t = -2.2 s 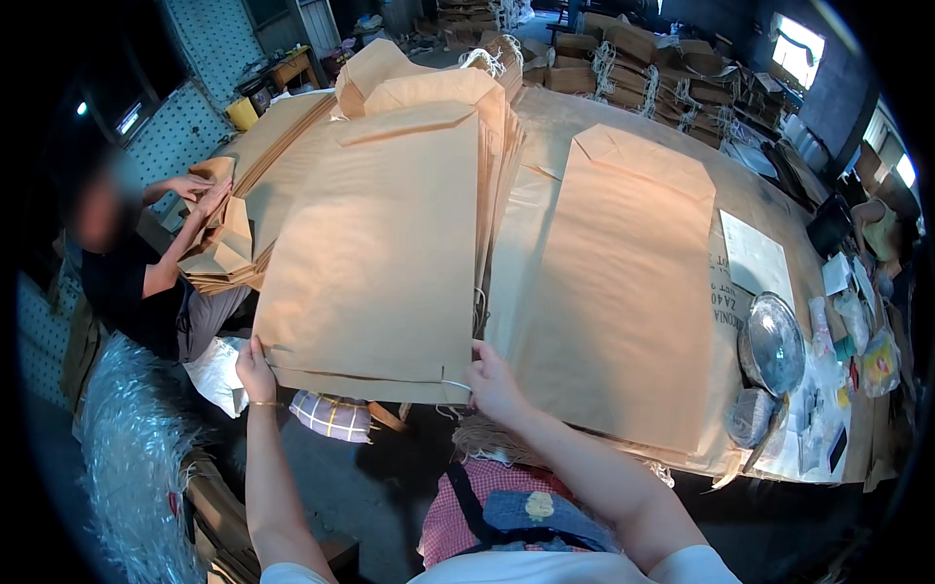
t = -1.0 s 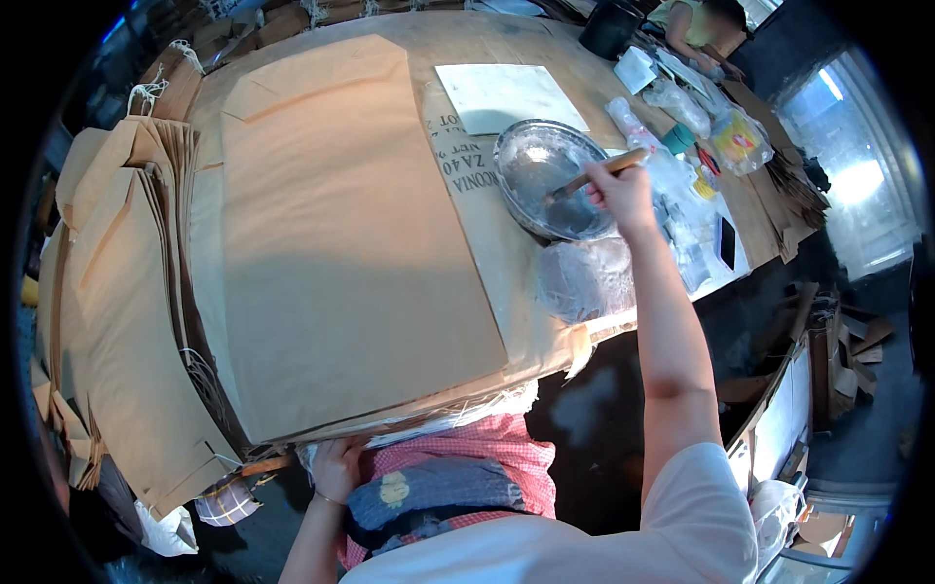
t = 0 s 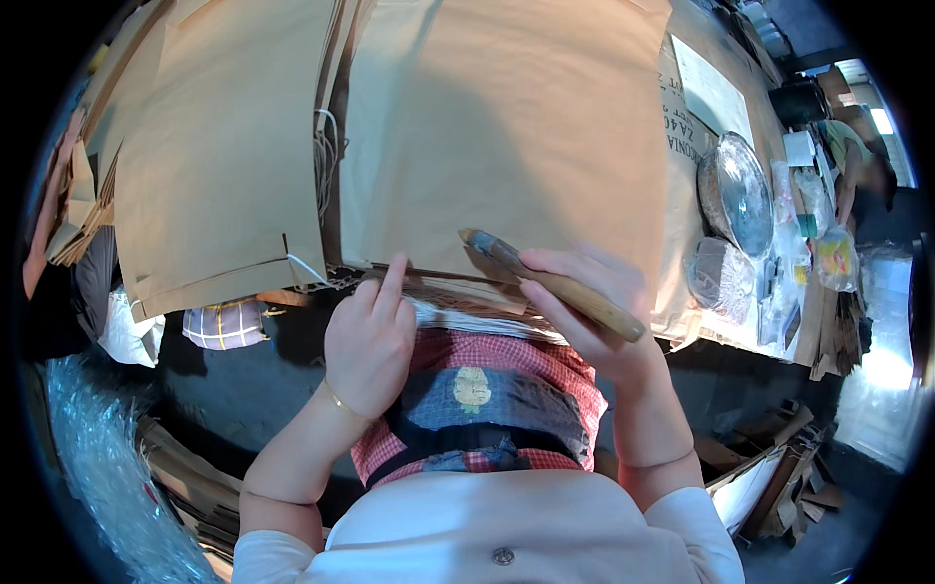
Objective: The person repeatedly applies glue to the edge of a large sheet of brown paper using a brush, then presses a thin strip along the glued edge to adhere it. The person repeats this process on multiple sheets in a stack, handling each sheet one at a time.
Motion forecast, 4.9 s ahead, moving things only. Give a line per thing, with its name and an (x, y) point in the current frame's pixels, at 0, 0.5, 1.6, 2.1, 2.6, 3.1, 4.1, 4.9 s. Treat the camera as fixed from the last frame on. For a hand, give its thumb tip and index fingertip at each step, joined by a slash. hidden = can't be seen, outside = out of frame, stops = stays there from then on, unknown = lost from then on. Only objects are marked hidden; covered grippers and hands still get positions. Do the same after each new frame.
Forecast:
wooden-handled glue brush: (549, 282) (522, 262) (743, 301) stops
brown paper bag: (519, 117) (519, 117) (519, 117) (519, 117) (538, 120) (532, 106) (544, 114) (552, 115)
white string: hidden hidden (523, 371) (562, 261) (552, 261) (539, 260) hidden hidden
left hand: (402, 322)/(396, 316) (409, 306)/(405, 297) (431, 398)/(424, 397) (399, 240)/(401, 231) (404, 248)/(422, 229) (426, 288)/(443, 239) (431, 265)/(386, 192) (389, 236)/(376, 224)
right hand: (531, 286)/(536, 261) (512, 268)/(517, 253) (707, 333)/(710, 308) (660, 297)/(657, 296) (636, 299)/(649, 297) (625, 280)/(626, 280) (620, 276)/(663, 258) (672, 298)/(669, 277)

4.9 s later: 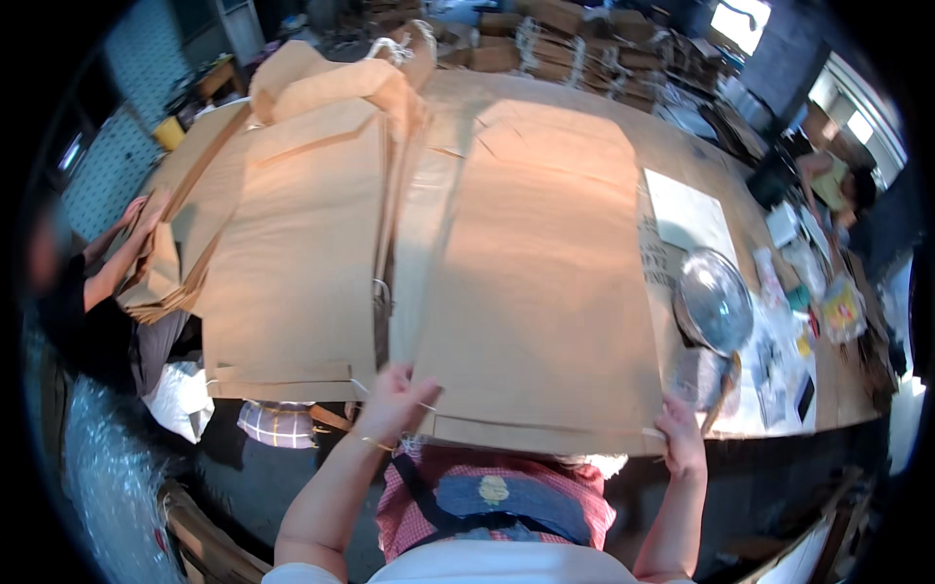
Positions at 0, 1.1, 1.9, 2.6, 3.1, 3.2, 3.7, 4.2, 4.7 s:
wooden-handled glue brush: (722, 391) (725, 384) (744, 312) (644, 388) (510, 392) (515, 396) (621, 398) (747, 376) (723, 397)
brown paper bag: (544, 277) (313, 246) (306, 253) stops
white string: hidden hidden hidden (504, 456) (482, 458) (478, 459) (454, 460) (466, 459) (503, 474)
left hand: (426, 375)/(417, 366) (247, 375)/(237, 363) (463, 451)/(465, 447) (464, 461)/(464, 458) (440, 425)/(435, 422) (439, 421)/(434, 416) (432, 422)/(432, 415) (427, 418)/(424, 416) (426, 447)/(422, 449)
right hand: (656, 406)/(653, 389) (707, 407)/(701, 385) (736, 301)/(735, 316) (665, 391)/(668, 379) (501, 398)/(502, 385) (500, 400)/(503, 386) (613, 390)/(614, 397) (741, 381)/(742, 368) (570, 491)/(563, 478)

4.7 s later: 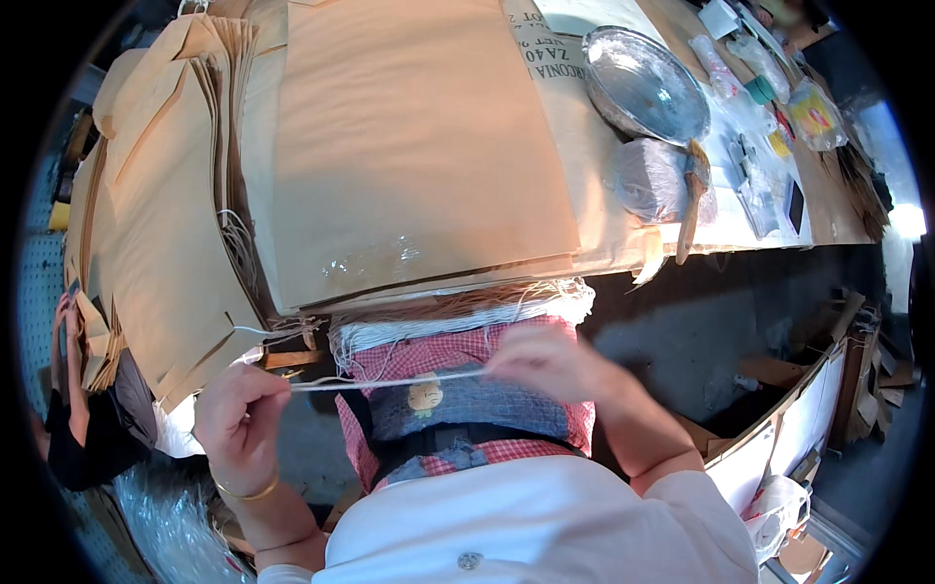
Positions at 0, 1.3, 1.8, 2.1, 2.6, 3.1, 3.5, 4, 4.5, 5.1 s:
wooden-handled glue brush: (692, 201) (692, 201) (692, 201) (692, 201) (692, 201) (692, 201) (692, 201) (694, 181) (710, 195) (682, 91)
brown paper bag: (416, 131) (393, 126) (403, 132) (396, 133) (402, 119) (331, 114) (149, 248) (157, 218) stops
white string: (392, 381) (421, 255) hidden hidden hidden hidden hidden hidden hidden hidden
left hand: (280, 386)/(277, 390) (336, 313)/(338, 277) (316, 264)/(307, 265) (384, 304)/(320, 245) (351, 290)/(298, 250) (258, 320)/(261, 333) (144, 390)/(155, 388) (182, 367)/(167, 360) (397, 342)/(403, 326) (390, 343)/(394, 337)
right hand: (506, 370)/(488, 355) (533, 243)/(529, 239) (521, 210)/(523, 185) (475, 262)/(498, 205) (542, 217)/(561, 195) (523, 220)/(517, 210) (268, 277)/(262, 258) (675, 217)/(657, 185) (706, 193)/(706, 183) (674, 77)/(682, 100)

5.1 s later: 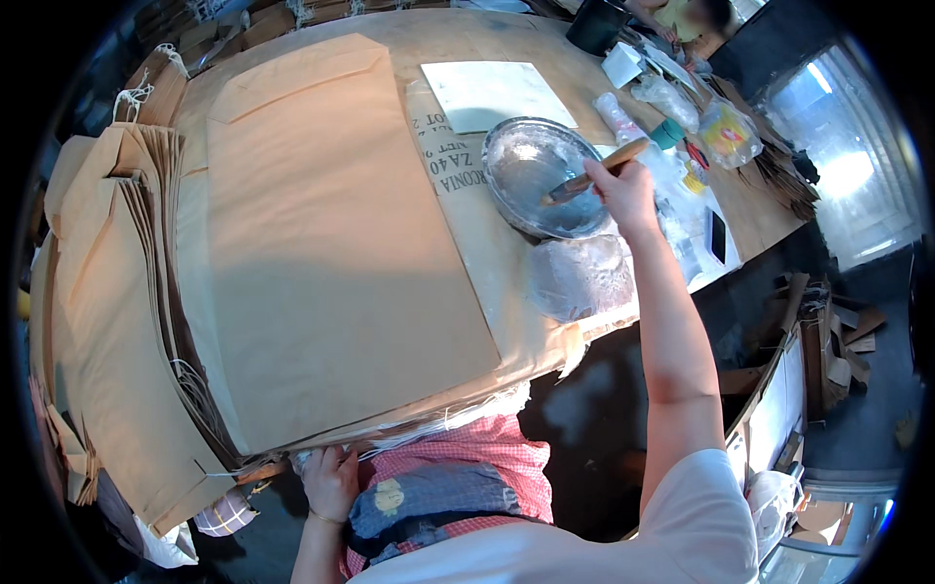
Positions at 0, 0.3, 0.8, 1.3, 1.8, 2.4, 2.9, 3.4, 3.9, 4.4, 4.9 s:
wooden-handled glue brush: (593, 174) (601, 170) (337, 433) (322, 418) (463, 336) (605, 293) stops
brown paper bag: (336, 241) (336, 241) (336, 241) (336, 241) (336, 241) (336, 241) (336, 241) (341, 254) (322, 247) (328, 258) (334, 253)
white string: hidden (407, 444) (351, 490) (347, 485) (358, 470) (401, 494) (384, 377) (381, 380) (373, 384) hidden hidden
left hand: (351, 460)/(354, 454) (341, 482)/(344, 474) (307, 494)/(306, 490) (314, 461)/(308, 459) (307, 466)/(302, 467) (339, 557)/(340, 547) (265, 415)/(263, 411) (259, 414)/(253, 406) (306, 447)/(294, 412) (280, 405)/(269, 392) (315, 427)/(253, 386)
right hand: (584, 164)/(593, 184) (596, 151)/(605, 165) (335, 439)/(324, 423) (322, 419)/(322, 408) (462, 330)/(478, 326) (476, 444)/(452, 428) (497, 342)/(496, 338) (488, 358)/(502, 344) (470, 351)/(469, 349) (453, 325)/(451, 303) (466, 343)/(496, 300)

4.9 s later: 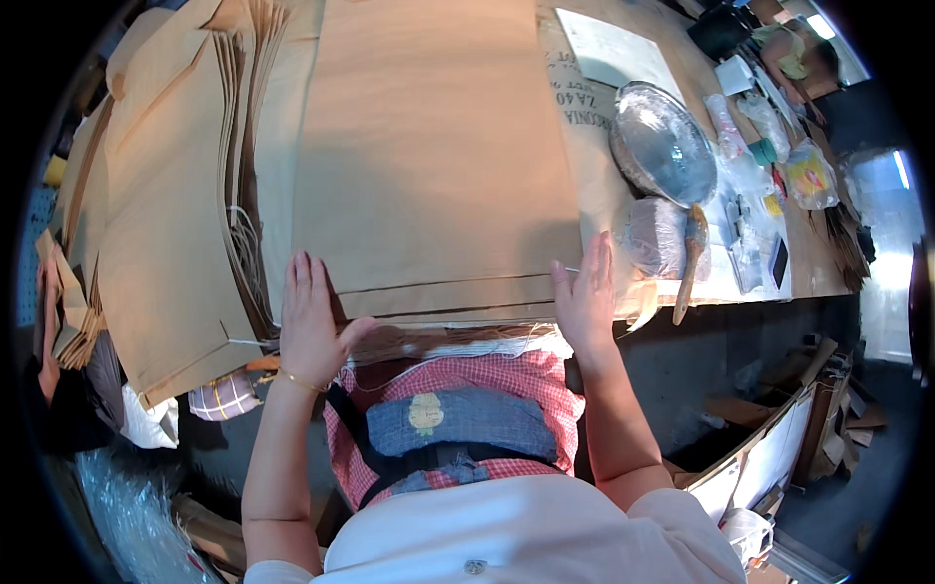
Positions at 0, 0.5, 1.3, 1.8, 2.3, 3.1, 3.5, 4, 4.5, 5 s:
wooden-handled glue brush: (690, 263) (690, 263) (690, 263) (689, 257) (515, 315) (565, 264) (711, 228) (680, 246) stops
brown paper bag: (435, 146) (420, 148) (168, 223) (160, 237) stops
white string: hidden hidden hidden (414, 369) (406, 371) (392, 375) (404, 357) (407, 396) (445, 276) (455, 278)
left hand: (364, 316)/(309, 258) (327, 309)/(319, 298) (126, 370)/(134, 370) (363, 381)/(367, 375) (389, 369)/(388, 365) (345, 340)/(346, 329) (339, 338)/(339, 330) (314, 393)/(314, 395) (324, 291)/(318, 287) (334, 311)/(345, 293)
right hand: (545, 270)/(585, 237) (607, 291)/(597, 269) (263, 355)/(258, 332) (699, 279)/(687, 248) (515, 302)/(514, 293) (551, 249)/(570, 262) (696, 223)/(697, 207) (507, 390)/(494, 381) (564, 265)/(570, 263) (562, 274)/(572, 263)

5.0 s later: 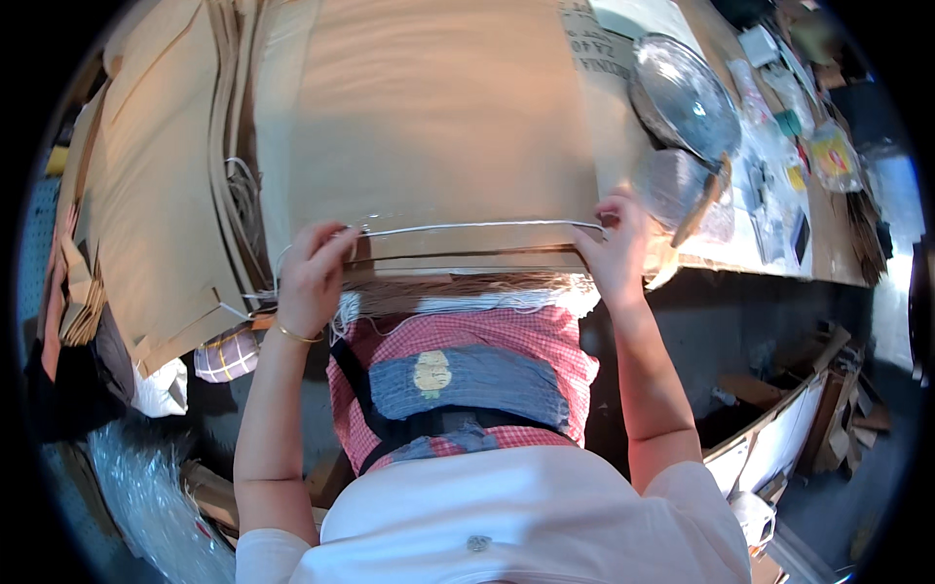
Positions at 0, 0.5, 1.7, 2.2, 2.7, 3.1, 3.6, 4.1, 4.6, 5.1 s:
wooden-handled glue brush: (703, 201) (703, 201) (703, 201) (703, 201) (703, 201) (703, 201) (762, 179) (732, 119) (749, 138) (394, 235)
brown paper bag: (438, 102) (436, 104) (459, 91) (440, 82) (142, 191) (181, 177) (151, 154) stops
left hand: (339, 258)/(350, 239) (344, 228)/(335, 224) (386, 277)/(324, 200) (324, 241)/(319, 249) (127, 352)/(139, 349) (125, 339)/(130, 343) (403, 320)/(406, 313) (393, 322)/(398, 318) (368, 339)/(372, 331) (345, 301)/(340, 296)
right hand: (582, 225)/(594, 214) (557, 208)/(565, 201) (587, 226)/(612, 202) (617, 244)/(610, 218) (289, 235)/(286, 211) (504, 254)/(488, 237) (744, 171)/(749, 172) (729, 103)/(728, 120) (758, 108)/(748, 129) (391, 243)/(386, 222)

